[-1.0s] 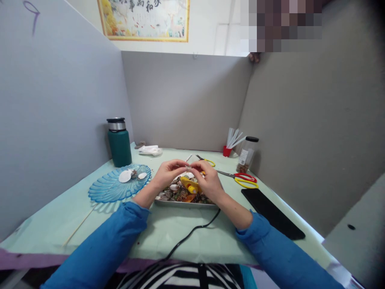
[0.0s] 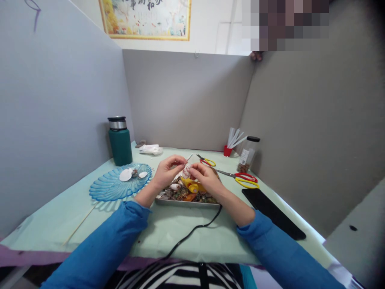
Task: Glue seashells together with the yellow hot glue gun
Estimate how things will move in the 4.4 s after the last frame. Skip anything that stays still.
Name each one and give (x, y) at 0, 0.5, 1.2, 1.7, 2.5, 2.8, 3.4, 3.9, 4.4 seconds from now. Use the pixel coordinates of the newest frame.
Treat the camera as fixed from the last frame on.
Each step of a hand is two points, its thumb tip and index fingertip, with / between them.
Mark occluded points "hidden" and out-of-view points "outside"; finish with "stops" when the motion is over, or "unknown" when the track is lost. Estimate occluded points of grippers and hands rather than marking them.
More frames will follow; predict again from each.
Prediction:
right hand: (190, 168)/(189, 171) (188, 173)/(189, 167) (186, 175)/(189, 176) (193, 169)/(194, 174) (192, 169)/(193, 169) stops

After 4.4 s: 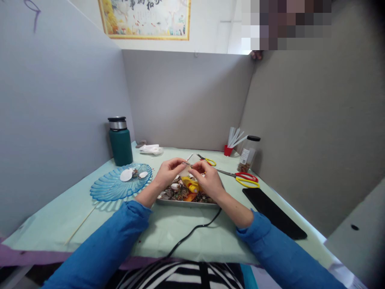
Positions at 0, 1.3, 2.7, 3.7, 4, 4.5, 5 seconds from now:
right hand: (190, 170)/(193, 170) (193, 169)/(192, 173) (188, 175)/(193, 162) (191, 169)/(192, 169) stops

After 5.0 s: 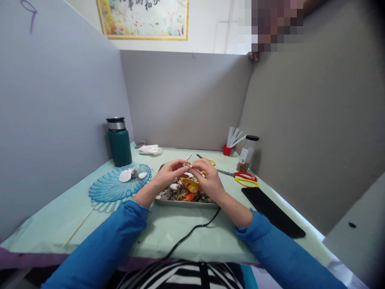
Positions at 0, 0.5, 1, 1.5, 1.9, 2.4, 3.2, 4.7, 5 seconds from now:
right hand: (191, 169)/(190, 170) (192, 169)/(191, 170) (192, 169)/(191, 171) (192, 169)/(191, 171) (191, 170)/(189, 169) (192, 169)/(190, 161) (194, 167)/(191, 162) (192, 169)/(191, 170) (191, 170)/(191, 170)

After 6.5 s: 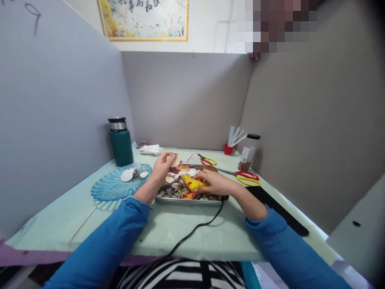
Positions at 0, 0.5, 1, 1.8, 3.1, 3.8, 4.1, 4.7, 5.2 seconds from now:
yellow hot glue gun: (195, 185) (209, 152) (203, 164) (203, 166) stops
left hand: (178, 156)/(175, 156) (179, 156)/(178, 157) (181, 157)/(180, 158) (182, 158)/(181, 160) (182, 159)/(181, 162) stops
right hand: (200, 192)/(195, 183) (208, 160)/(208, 159) (199, 173)/(197, 170) (199, 176)/(196, 172) (201, 176)/(199, 173) stops

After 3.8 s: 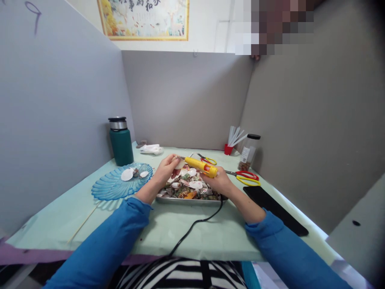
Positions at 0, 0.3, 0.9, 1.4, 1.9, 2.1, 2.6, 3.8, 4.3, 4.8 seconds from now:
yellow hot glue gun: (202, 166) (201, 166) (201, 166) (201, 167) (200, 167) (200, 167) (201, 166) (194, 180) stops
pale seashell craft piece: (179, 162) (180, 163) (179, 163) (180, 164) (180, 165) (180, 165) (177, 162) (184, 163) (187, 164) (187, 165)
left hand: (182, 159)/(181, 162) (184, 159)/(182, 163) (182, 159)/(181, 162) (184, 160)/(182, 163) (184, 160)/(182, 163) (183, 160)/(182, 163) (181, 158)/(178, 160) (187, 162)/(188, 162) (187, 163)/(188, 167) (190, 165)/(189, 169)
right hand: (202, 175)/(201, 174) (202, 176)/(200, 175) (202, 176)/(200, 174) (202, 176)/(200, 175) (202, 176)/(200, 175) (202, 177)/(200, 175) (203, 174)/(202, 173) (190, 166)/(194, 169) (192, 165)/(193, 170) (191, 167)/(193, 173)

